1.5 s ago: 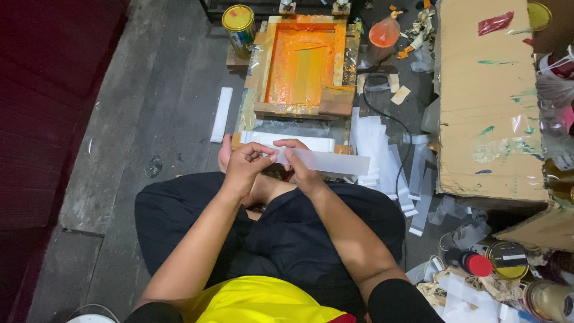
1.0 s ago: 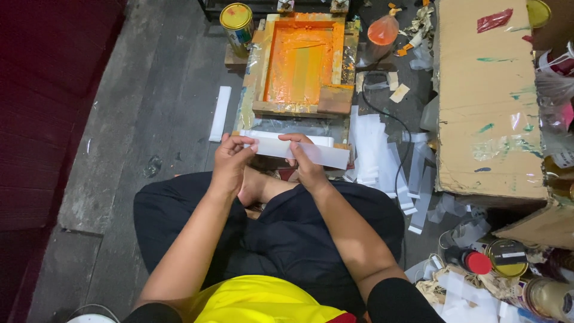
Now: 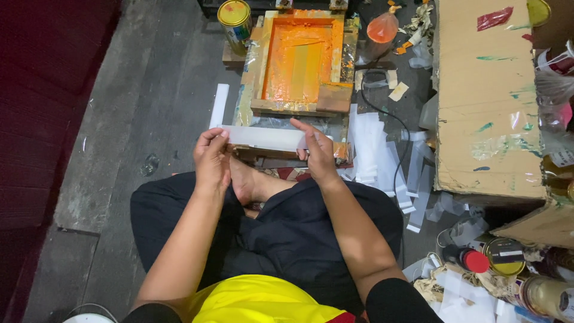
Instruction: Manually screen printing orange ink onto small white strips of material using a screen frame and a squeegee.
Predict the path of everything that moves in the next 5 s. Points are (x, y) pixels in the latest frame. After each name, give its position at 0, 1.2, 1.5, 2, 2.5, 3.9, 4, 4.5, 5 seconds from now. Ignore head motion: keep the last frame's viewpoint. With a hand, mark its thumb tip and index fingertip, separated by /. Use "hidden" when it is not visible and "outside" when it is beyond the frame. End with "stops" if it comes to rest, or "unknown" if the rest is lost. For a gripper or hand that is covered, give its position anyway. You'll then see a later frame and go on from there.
translucent white strip: (264, 138) (257, 136) (255, 136) (256, 134) (246, 138) (251, 146) (251, 146) (238, 160) (240, 173)
left hand: (225, 132)/(220, 131) (215, 129)/(212, 128) (213, 129)/(209, 128) (209, 127)/(217, 120) (256, 129)/(264, 111) (273, 136)/(283, 137) (269, 132)/(281, 133) (261, 153)/(273, 140) (194, 168)/(206, 147)
right hand: (312, 130)/(293, 121) (303, 129)/(297, 120) (300, 132)/(295, 123) (300, 131)/(297, 122) (294, 135)/(290, 126) (297, 139)/(293, 130) (300, 140)/(295, 131) (284, 155)/(289, 162) (286, 169)/(291, 176)

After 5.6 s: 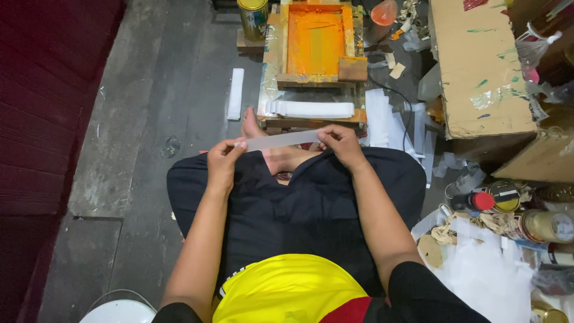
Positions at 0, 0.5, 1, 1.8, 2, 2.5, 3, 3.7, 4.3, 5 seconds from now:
translucent white strip: (281, 140) (256, 103) (235, 85) (240, 86) (241, 90) (244, 101) (245, 102) (247, 108) stops
left hand: (247, 145)/(244, 142) (227, 118)/(219, 110) (225, 117)/(221, 114) (237, 120)/(240, 116) (238, 120)/(239, 114) (236, 125)/(240, 122) (235, 125)/(239, 122) (252, 127)/(235, 119) stops
right hand: (318, 135)/(317, 134) (291, 86)/(293, 85) (250, 60)/(248, 57) (245, 58)/(239, 56) (248, 65)/(243, 64) (252, 81)/(248, 81) (249, 82)/(247, 80) (244, 91)/(248, 79) stops

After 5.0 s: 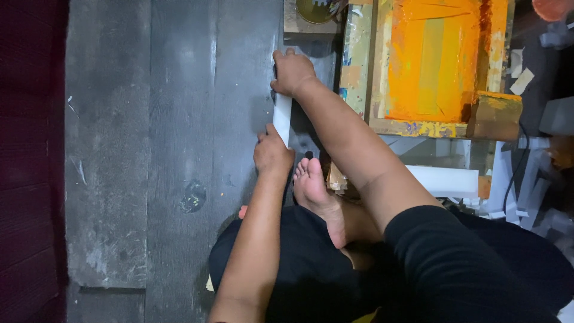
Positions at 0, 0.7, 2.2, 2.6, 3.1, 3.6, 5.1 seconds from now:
left hand: (286, 150)/(270, 132) (287, 149)/(269, 132) (289, 149)/(270, 133) (289, 143)/(271, 128) (286, 146)/(279, 141) stops

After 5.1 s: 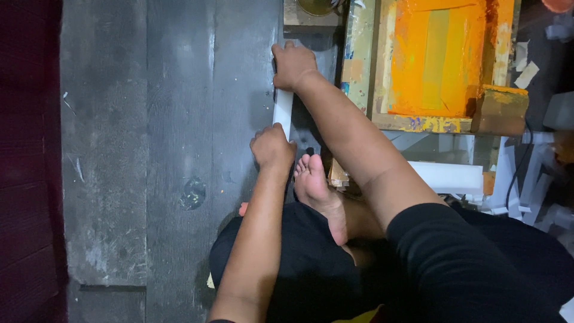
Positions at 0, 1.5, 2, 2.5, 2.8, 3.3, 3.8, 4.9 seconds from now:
translucent white strip: (283, 109) (268, 103) stops
left hand: (289, 142)/(278, 136) (353, 189)/(346, 156) (367, 192)/(377, 157) (362, 189)/(367, 155) (358, 176)/(360, 147) (364, 181)/(371, 149) (358, 179)/(372, 153) (349, 175)/(346, 183)
right hand: (283, 76)/(280, 52) (425, 165)/(426, 152) (411, 189)/(416, 158) (399, 188)/(398, 147) (395, 187)/(393, 149) (394, 186)/(392, 149) (382, 183)/(382, 164) (428, 181)/(424, 176)

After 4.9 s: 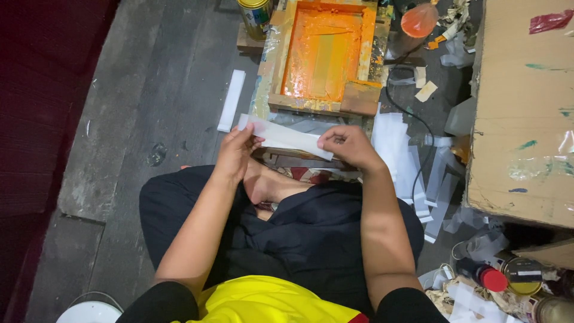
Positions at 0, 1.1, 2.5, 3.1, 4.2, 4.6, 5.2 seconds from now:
translucent white strip: (286, 136) (347, 141) (282, 121) (279, 127) (301, 120) stops
left hand: (251, 123)/(252, 133) (294, 139)/(291, 144) (265, 115)/(273, 100) (288, 114)/(301, 104) (260, 124)/(258, 123) (257, 129)/(260, 125) (264, 129)/(260, 119)
right hand: (323, 148)/(320, 144) (310, 131)/(297, 128) (328, 120)/(326, 114) (328, 124)/(332, 122) (343, 118)/(346, 113) (348, 121)/(348, 116) (338, 120)/(345, 115)

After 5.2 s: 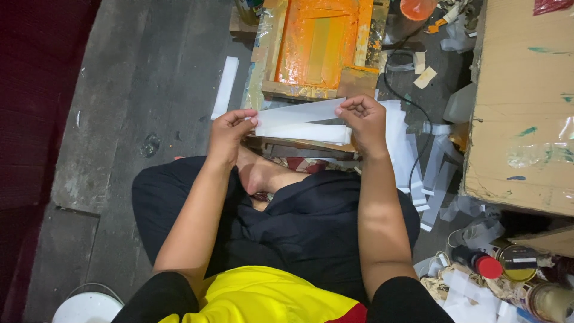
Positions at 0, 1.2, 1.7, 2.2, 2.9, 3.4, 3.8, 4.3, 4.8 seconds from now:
translucent white strip: (297, 112) (334, 126) (289, 116) (280, 115) (272, 129) (289, 135) (284, 150) (280, 160) (289, 170)
left hand: (257, 121)/(254, 111) (289, 132)/(275, 123) (250, 117)/(236, 111) (241, 115)/(229, 107) (314, 124)/(310, 119) (252, 137)/(227, 128) (243, 157)/(246, 149) (247, 174)/(246, 164) (257, 201)/(258, 183)
right hand: (334, 111)/(342, 105) (301, 131)/(293, 123) (327, 111)/(322, 103) (330, 109)/(324, 101) (323, 122)/(327, 116) (335, 127)/(339, 122) (331, 134)/(334, 125) (313, 153)/(319, 140) (315, 149)/(325, 133)

